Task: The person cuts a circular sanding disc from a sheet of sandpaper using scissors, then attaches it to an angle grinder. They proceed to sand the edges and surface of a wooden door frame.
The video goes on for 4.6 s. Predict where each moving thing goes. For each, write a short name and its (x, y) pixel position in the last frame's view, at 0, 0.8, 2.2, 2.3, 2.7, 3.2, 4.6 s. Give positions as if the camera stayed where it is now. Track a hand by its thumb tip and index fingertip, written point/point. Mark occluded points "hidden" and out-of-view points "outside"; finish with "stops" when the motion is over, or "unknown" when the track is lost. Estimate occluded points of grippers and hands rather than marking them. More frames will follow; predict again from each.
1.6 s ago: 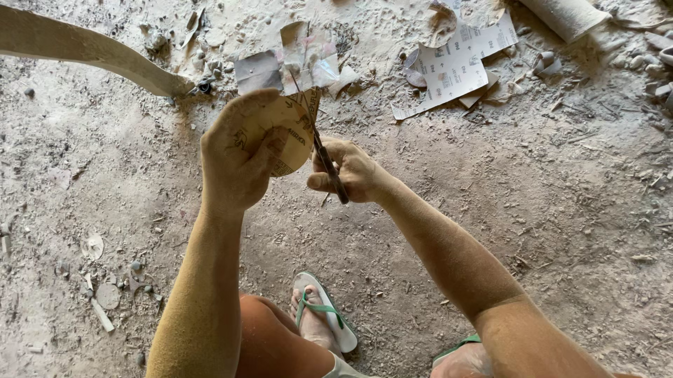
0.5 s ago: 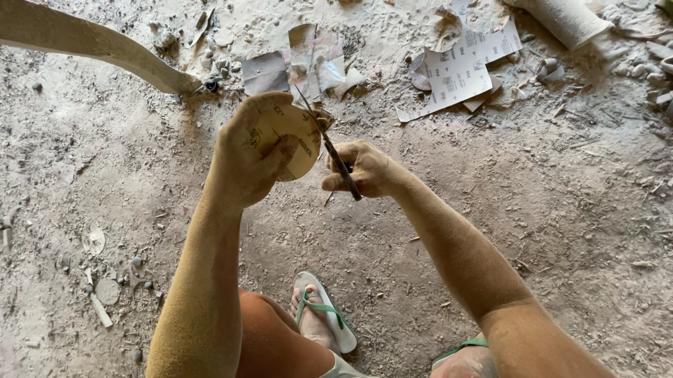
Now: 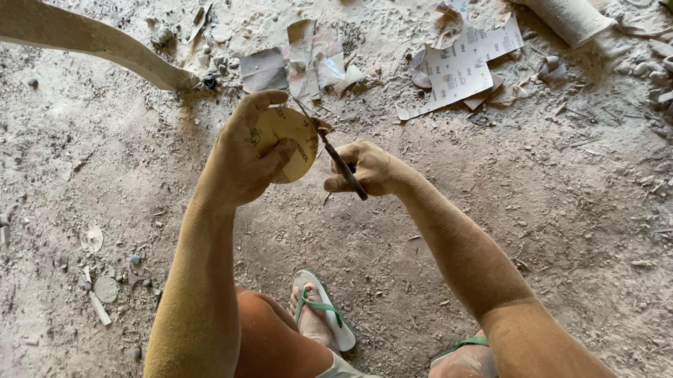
dark-handled scissors: (329, 148) (330, 154) (380, 127) (405, 110) (457, 82) (457, 82) (446, 82)
round sandpaper disc: (282, 145) (283, 152) (286, 154) (282, 150) (302, 143) (322, 144) (292, 148)
left hand: (291, 145)/(284, 101) (298, 152)/(286, 93) (296, 155)/(284, 113) (292, 147)/(278, 119) (312, 143)/(296, 118) (305, 134)/(307, 126) (248, 154)/(283, 139)
right hand: (330, 185)/(349, 180) (335, 192)/(356, 186) (391, 149)/(396, 152) (405, 126)/(416, 122) (403, 112)/(412, 104) (357, 122)/(348, 100) (444, 102)/(460, 108)

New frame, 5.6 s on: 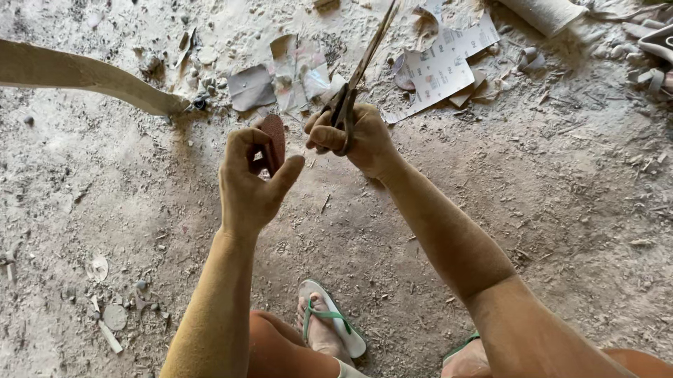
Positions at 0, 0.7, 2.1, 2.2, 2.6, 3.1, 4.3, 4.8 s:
dark-handled scissors: (350, 89) (330, 116) (332, 107) (332, 108) (350, 109) (347, 110) (340, 104) (350, 103)
round sandpaper disc: (271, 143) (292, 167) (289, 150) (291, 151) (294, 145) (296, 156) (299, 151) (284, 149)
left hand: (299, 157)/(268, 144) (316, 189)/(291, 128) (295, 151)/(296, 142) (299, 153)/(299, 144) (301, 159)/(307, 148) (301, 161)/(307, 153) (279, 158)/(289, 156) (267, 151)/(271, 148)
right hand: (319, 134)/(318, 134) (317, 174)/(314, 166) (313, 151)/(309, 144) (314, 152)/(312, 146) (325, 148)/(323, 142) (326, 156)/(318, 142) (323, 148)/(309, 134) (318, 144)/(303, 135)

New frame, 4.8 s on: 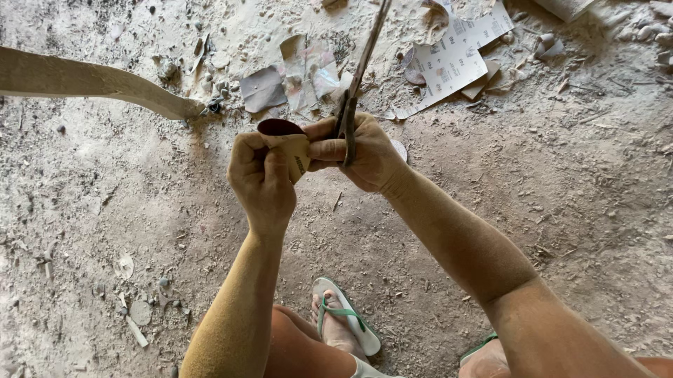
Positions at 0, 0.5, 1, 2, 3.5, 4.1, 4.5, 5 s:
dark-handled scissors: (351, 97) (347, 94) (343, 101) (362, 110) (387, 107) (399, 111) stops
round sandpaper disc: (288, 146) (297, 156) (310, 155) (308, 160) (333, 171) (341, 169) (324, 153) (320, 158)
left hand: (273, 149)/(276, 145) (290, 154)/(287, 154) (337, 195)/(292, 120) (316, 156)/(304, 122) (354, 172)/(328, 193) (355, 179)/(324, 168) (329, 160)/(319, 158) (295, 145)/(308, 156)
right hand: (321, 140)/(307, 132) (326, 145)/(310, 135) (324, 141)/(321, 141) (329, 160)/(311, 150) (356, 170)/(332, 165) (365, 167)/(340, 159) (353, 161)/(325, 139) (351, 171)/(326, 148)

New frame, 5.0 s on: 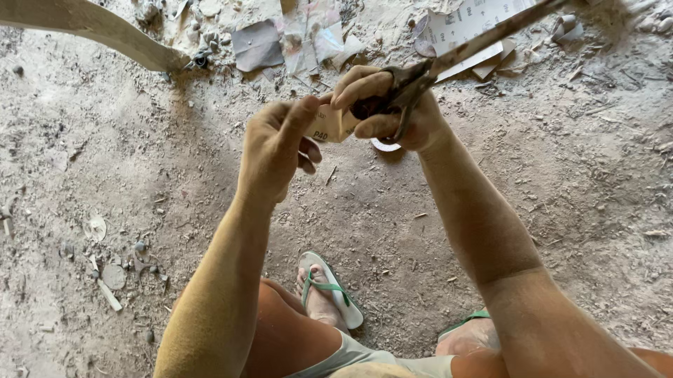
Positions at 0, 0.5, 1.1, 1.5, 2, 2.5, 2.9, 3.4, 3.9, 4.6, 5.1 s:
dark-handled scissors: (429, 71) (341, 111) (317, 131) (309, 134) (310, 135) (318, 138) (315, 133) (315, 119) stops
round sandpaper disc: (330, 122) (265, 84) (248, 78) (290, 86) (297, 91) (301, 92) (299, 89) (286, 79) (291, 78) (297, 80) (305, 87)
left hand: (303, 104)/(314, 119) (237, 85)/(247, 97) (215, 80)/(226, 100) (259, 90)/(265, 109) (268, 93)/(271, 111) (271, 93)/(273, 111) (270, 91)/(271, 108) (258, 87)/(261, 104) (278, 85)/(289, 97) (279, 94)/(286, 105) (293, 101)/(297, 113)
right hand: (366, 139)/(339, 111) (340, 139)/(362, 139) (315, 178)/(323, 163) (309, 184)/(311, 163) (312, 187)/(320, 167) (318, 175)/(335, 172) (312, 169)/(337, 173) (315, 156)/(316, 152) (314, 161)/(325, 155) stops

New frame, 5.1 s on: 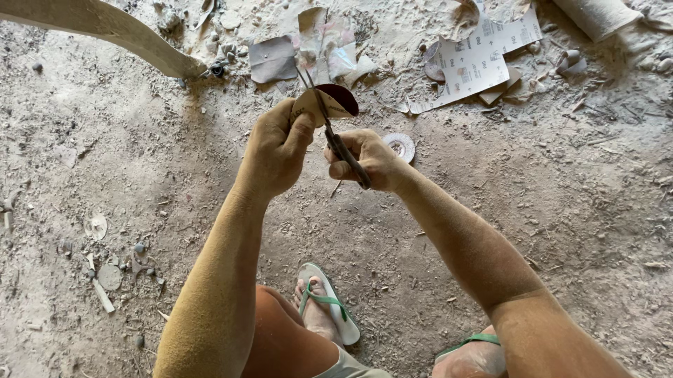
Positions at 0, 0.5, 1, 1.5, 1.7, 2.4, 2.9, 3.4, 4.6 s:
dark-handled scissors: (331, 135) (341, 137) (343, 139) (347, 155) (346, 151) (343, 146) (392, 94) (376, 102) (327, 151)
round sandpaper disc: (324, 104) (317, 95) (325, 112) (328, 129) (327, 129) (337, 124) (314, 91) (336, 128) (298, 121)
left hand: (312, 116)/(314, 127) (310, 114)/(316, 119) (312, 126)/(324, 131) (315, 140)/(316, 146) (315, 142)/(326, 142) (323, 136)/(330, 140) (299, 116)/(308, 124) (321, 133)/(324, 139) (288, 116)/(284, 125)
right hand: (330, 172)/(337, 168) (344, 183)/(339, 149) (349, 197)/(328, 122) (347, 200)/(354, 164) (344, 188)/(362, 161) (340, 190)/(345, 150) (361, 136)/(356, 118) (354, 152)/(352, 126) (316, 199)/(318, 155)

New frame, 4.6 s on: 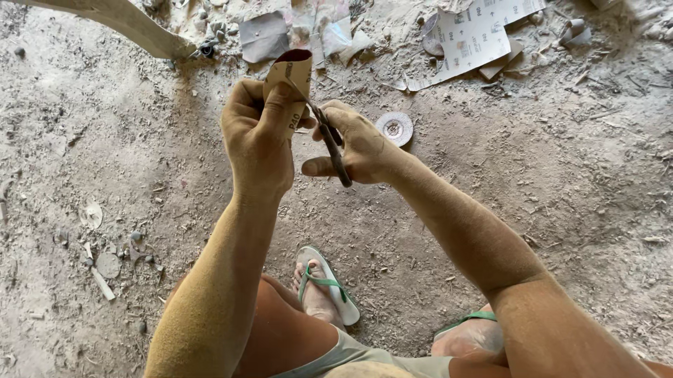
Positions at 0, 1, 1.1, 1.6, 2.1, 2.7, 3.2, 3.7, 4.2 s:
dark-handled scissors: (322, 124) (323, 120) (322, 121) (325, 117) (322, 116) (372, 55) (371, 65) (380, 57) (370, 61)
round sandpaper disc: (289, 89) (301, 94) (301, 95) (307, 93) (301, 95) (329, 92) (323, 104) (335, 104) (334, 115)
left hand: (278, 84)/(275, 94) (296, 93)/(292, 93) (299, 91)/(293, 92) (306, 91)/(300, 90) (301, 92)/(297, 92) (336, 102)/(311, 96) (312, 105)/(317, 76) (338, 116)/(324, 58) (341, 166)/(322, 66)
right hand: (310, 173)/(312, 130) (326, 173)/(331, 151) (324, 171)/(338, 152) (323, 162)/(335, 150) (320, 160)/(345, 151) (334, 106)/(333, 85) (349, 105)/(340, 77) (359, 95)/(350, 83) (350, 102)/(344, 87)

